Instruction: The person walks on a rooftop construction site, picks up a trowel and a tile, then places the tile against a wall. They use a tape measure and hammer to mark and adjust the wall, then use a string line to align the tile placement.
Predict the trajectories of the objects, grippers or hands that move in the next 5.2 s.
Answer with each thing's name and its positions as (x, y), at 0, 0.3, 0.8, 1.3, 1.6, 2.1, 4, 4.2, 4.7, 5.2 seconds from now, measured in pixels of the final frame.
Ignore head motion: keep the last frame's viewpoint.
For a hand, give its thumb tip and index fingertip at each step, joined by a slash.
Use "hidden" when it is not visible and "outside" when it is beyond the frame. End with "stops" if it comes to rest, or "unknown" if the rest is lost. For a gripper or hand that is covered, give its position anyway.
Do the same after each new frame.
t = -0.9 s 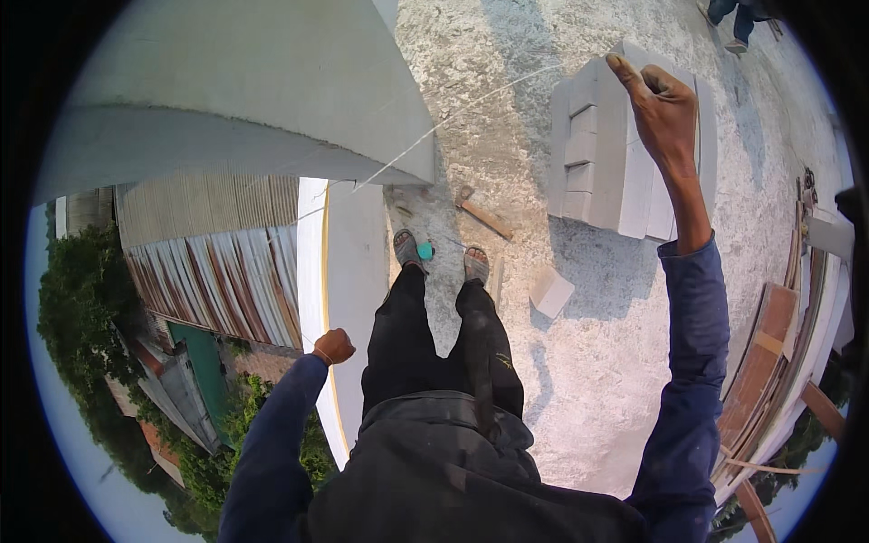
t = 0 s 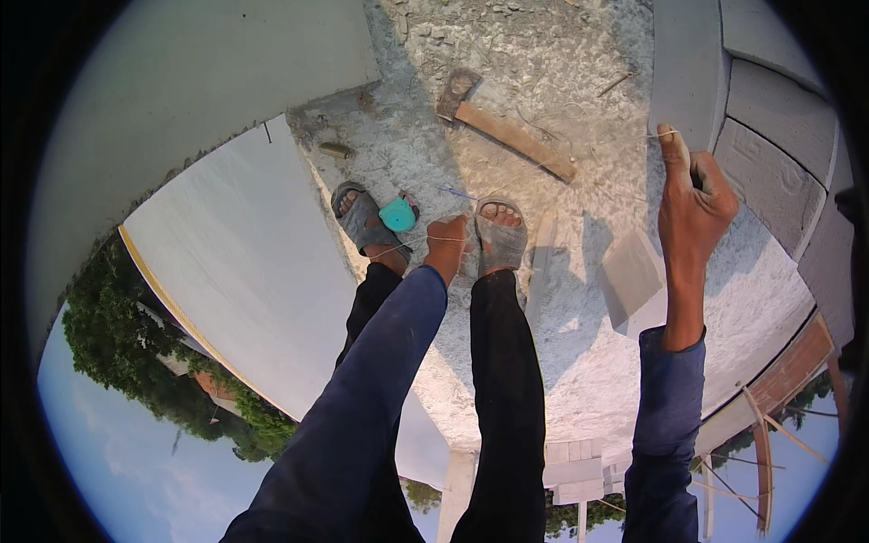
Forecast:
thin white string line: (543, 204) (542, 187) (562, 197) (555, 211) (592, 214) outside hidden hidden hidden hidden
blue and white pen: (460, 194) (460, 194) (460, 194) (451, 206) (444, 214) (426, 414) outside outside hidden hidden
left hand: (462, 214)/(464, 226) (452, 189)/(460, 204) (453, 201)/(455, 214) (454, 188)/(444, 191) (442, 217)/(440, 214) (439, 423)/(416, 403) outside outside unknown
right hand: (663, 136)/(673, 183) (648, 149)/(659, 194) (695, 167)/(710, 228) (684, 205)/(692, 265) (812, 252)/(796, 325) unknown

